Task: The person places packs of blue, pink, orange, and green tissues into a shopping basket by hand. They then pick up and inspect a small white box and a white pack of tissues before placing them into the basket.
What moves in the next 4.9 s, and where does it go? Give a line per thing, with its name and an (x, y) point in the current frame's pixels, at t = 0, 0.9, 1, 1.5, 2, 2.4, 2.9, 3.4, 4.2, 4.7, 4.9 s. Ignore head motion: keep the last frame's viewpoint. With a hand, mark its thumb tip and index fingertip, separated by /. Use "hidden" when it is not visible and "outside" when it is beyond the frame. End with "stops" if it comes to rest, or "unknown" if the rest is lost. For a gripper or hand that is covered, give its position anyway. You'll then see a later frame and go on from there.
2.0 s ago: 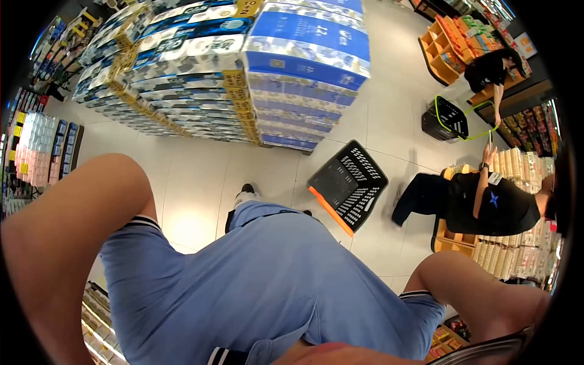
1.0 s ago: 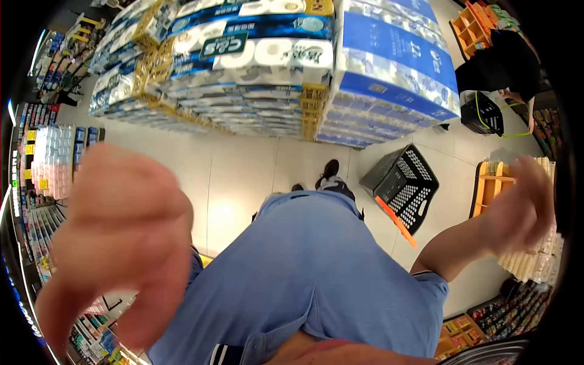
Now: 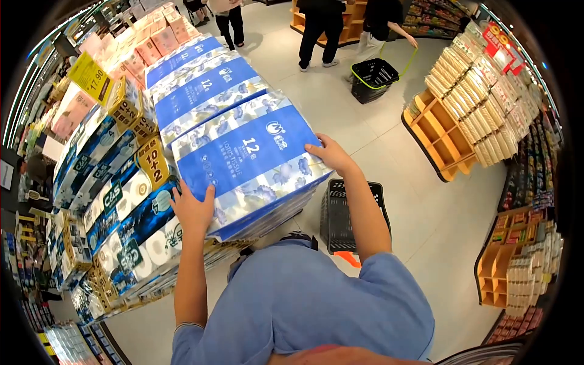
blue floral tissue pack: (248, 160) (265, 170) (266, 170) (271, 169) (290, 213) (279, 288) (280, 329) (282, 319) (391, 331) (390, 290) (375, 276)
left hand: (209, 186)/(179, 180) (211, 195)/(196, 188) (213, 192)/(201, 185) (215, 186)/(209, 181) (161, 266)/(164, 232) (185, 292)/(207, 271) (192, 320)/(216, 299) (205, 347)/(212, 302) outside/(404, 363) (371, 310)/(363, 269) (345, 289)/(336, 259)
right hand: (306, 147)/(311, 140) (326, 153)/(318, 161) (327, 153)/(319, 159) (329, 158)/(329, 161) (397, 230)/(387, 191) (367, 304)/(367, 276) (367, 353)/(369, 329) (395, 320)/(374, 304) (439, 304)/(433, 289) (442, 291)/(436, 279) (436, 276)/(427, 267)

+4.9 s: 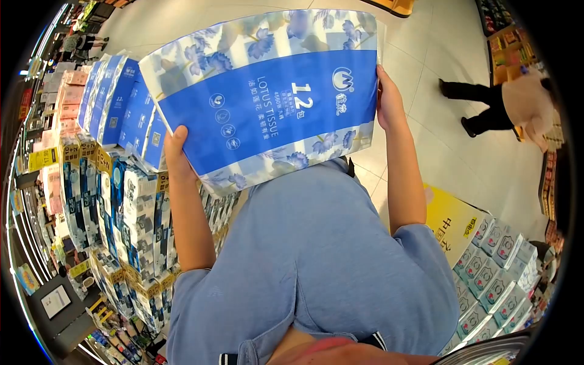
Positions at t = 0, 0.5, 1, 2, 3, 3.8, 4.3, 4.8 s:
blue floral tissue pack: (269, 100) (252, 111) (284, 24) (287, 64) (276, 62) (282, 52) (259, 39) (227, 35)
black shopping basket with orange handle: (272, 83) (272, 83) (272, 83) (272, 83) (272, 83) (280, 41) (251, 32) (218, 27)
left hand: (181, 127)/(191, 110) (177, 163)/(188, 149) (199, 111)/(197, 104) (190, 96)/(176, 79) (188, 90)/(176, 74) (187, 88)/(176, 73) (185, 89)/(175, 75) (182, 90)/(174, 78)
right hand: (380, 65)/(364, 64) (335, 35)/(337, 50) outside (287, 51)/(292, 59) (295, 83)/(298, 83) (321, 61)/(324, 63) (293, 42)/(293, 47) (256, 33)/(261, 42)

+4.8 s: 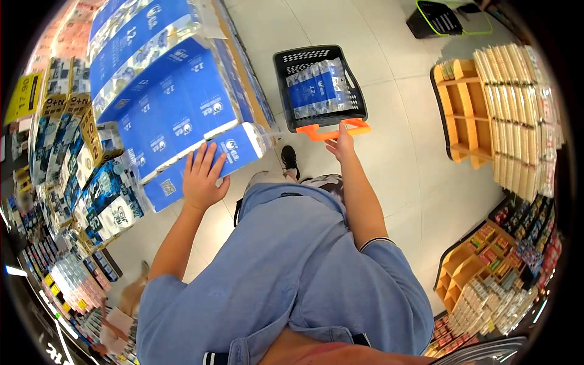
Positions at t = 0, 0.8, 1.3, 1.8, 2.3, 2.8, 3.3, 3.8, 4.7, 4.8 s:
blue floral tissue pack: (318, 89) (320, 35) (312, 5) outside outside outside outside outside hidden hidden
black shopping basket with orange handle: (319, 89) (306, 41) (298, 17) outside outside outside outside outside outside outside
left hand: (223, 173)/(224, 154) (207, 148)/(189, 142) (300, 76)/(294, 80) (270, 56)/(263, 66) (259, 38)/(256, 46) (252, 23)/(252, 29) outside outside outside unknown
right hand: (341, 123)/(334, 130) (337, 62)/(343, 69) (331, 45)/(320, 27) (306, 6)/outside outside outside outside outside outside outside

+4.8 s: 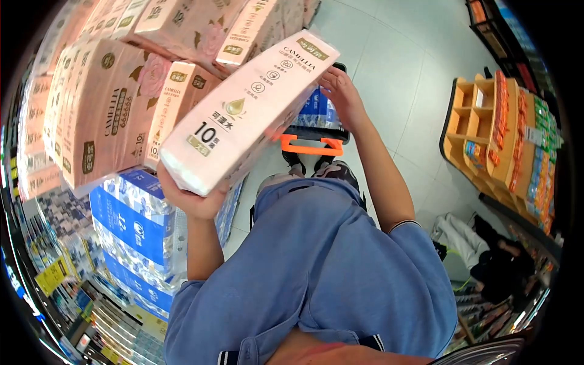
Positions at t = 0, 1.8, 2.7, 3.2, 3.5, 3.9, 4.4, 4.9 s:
blue floral tissue pack: (316, 108) (316, 108) (316, 108) (316, 108) (316, 108) (336, 35) (375, 23) (417, 21)
black shopping basket with orange handle: (316, 114) (316, 114) (316, 114) (292, 63) (309, 59) (317, 50) (346, 34) (375, 17)
pink Camellia tissue pack: (248, 114) (405, 188) (364, 103) (311, 84) (301, 88) (309, 79) (326, 58) (341, 41)
left hand: (223, 177)/(173, 147) (353, 187)/(359, 160) (303, 115)/(306, 118) (308, 157)/(304, 152) (300, 151)/(301, 149) (301, 131)/(302, 130) (316, 89)/(315, 87) (328, 59)/(324, 56)
right hand: (337, 77)/(325, 67) (440, 239)/(439, 219) (404, 113)/(412, 103) (320, 89)/(344, 82) (316, 107)/(330, 105) (363, 143)/(369, 142) (358, 204)/(359, 206) (413, 162)/(412, 163)

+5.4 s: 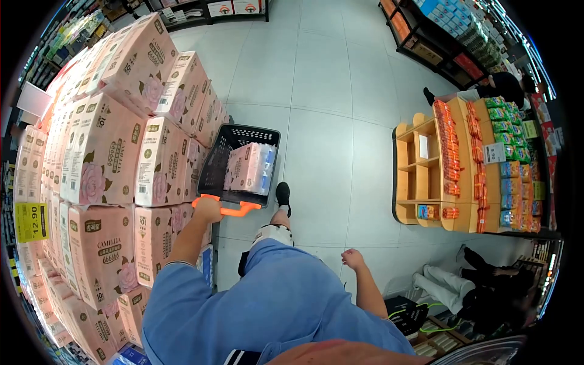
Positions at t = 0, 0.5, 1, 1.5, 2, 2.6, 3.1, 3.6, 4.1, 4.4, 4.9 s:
blue floral tissue pack: (266, 169) (276, 128) (282, 93) (275, 66) (248, 43) (220, 38) (199, 39) (178, 40) (162, 43) (154, 47) (143, 55)
black shopping basket with orange handle: (240, 166) (258, 86) (277, 49) (268, 21) (235, 7) outside (188, 6) (160, 17) (146, 20) (140, 23) (126, 36)
pink Camellia tissue pack: (244, 167) (254, 126) (264, 94) (260, 72) (237, 53) (214, 46) (195, 47) (174, 49) (159, 51) (153, 54) (141, 62)
left hand: (220, 213)/(217, 210) (229, 163)/(225, 161) (244, 117)/(242, 117) (254, 84)/(250, 86) (251, 57)/(250, 61) (227, 46)/(226, 49) (206, 46)/(206, 48) (184, 45)/(184, 46) (169, 45)/(169, 47) (159, 47)/(160, 49) (150, 53)/(150, 54)
right hand: (342, 255)/(344, 255) (358, 196)/(358, 198) (377, 174)/(377, 178) (375, 86)/(376, 88) (344, 53)/(345, 56) (285, 4)/(286, 6) outside outside outside outside outside

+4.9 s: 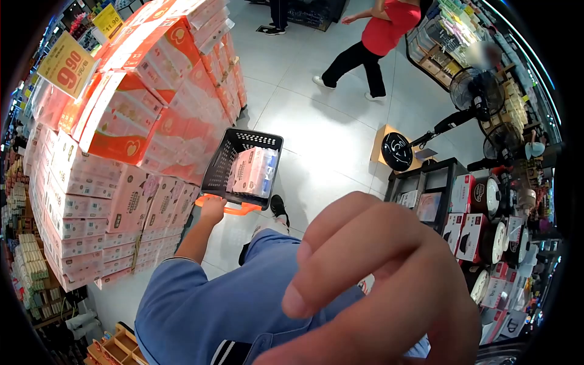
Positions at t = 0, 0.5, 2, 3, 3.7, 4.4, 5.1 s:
blue floral tissue pack: (268, 173) (273, 140) (269, 107) (245, 107) (245, 107) hidden hidden
black shopping basket with orange handle: (243, 169) (249, 136) (266, 119) (244, 124) (236, 118) (169, 133) (169, 133)
pink Camellia tissue pack: (248, 171) (248, 125) (251, 104) (168, 132) stops
orange and pink tissue pack: (120, 123) (120, 123) (120, 123) (117, 119) (127, 115) (123, 183) (126, 198)
left hand: (220, 208)/(222, 205) (243, 177)/(243, 177) (273, 245)/(275, 251) (103, 138)/(86, 135) (122, 145)/(100, 144) (92, 224)/(95, 227) (115, 257)/(115, 249)
right hand: outside (294, 99)/(284, 70) (312, 98)/(311, 101) (260, 130)/(269, 129) (232, 133)/(234, 135) (133, 123)/(128, 141) (128, 147)/(120, 151)

